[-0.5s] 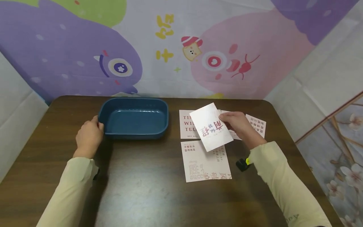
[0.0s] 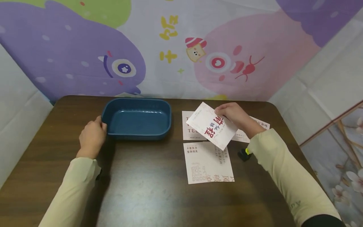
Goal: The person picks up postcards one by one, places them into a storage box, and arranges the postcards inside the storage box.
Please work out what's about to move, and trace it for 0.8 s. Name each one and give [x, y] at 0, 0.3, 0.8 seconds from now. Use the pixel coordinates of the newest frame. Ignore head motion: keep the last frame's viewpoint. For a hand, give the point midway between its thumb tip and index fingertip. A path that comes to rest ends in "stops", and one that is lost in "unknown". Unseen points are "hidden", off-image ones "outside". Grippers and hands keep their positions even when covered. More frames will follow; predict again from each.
postcard with large red and blue characters: [212, 126] [205, 121] [185, 114]
right hand: [211, 112] [203, 107] [181, 99]

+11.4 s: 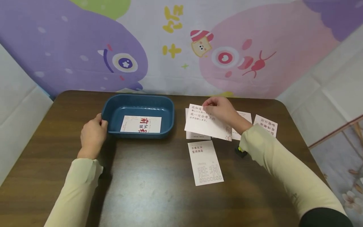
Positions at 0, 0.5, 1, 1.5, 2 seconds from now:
postcard with lines of Chinese and Japanese text: [209, 122] [193, 114] [183, 111] [173, 109] [164, 108]
right hand: [201, 108] [184, 101] [172, 98] [163, 96] [155, 95]

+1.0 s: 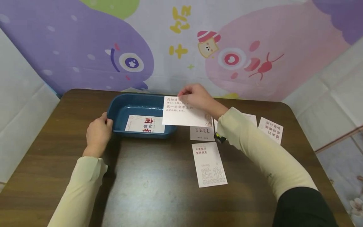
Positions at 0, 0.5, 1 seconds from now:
postcard with lines of Chinese and Japanese text: [188, 112] [178, 109] [170, 108]
right hand: [178, 99] [168, 97] [161, 95]

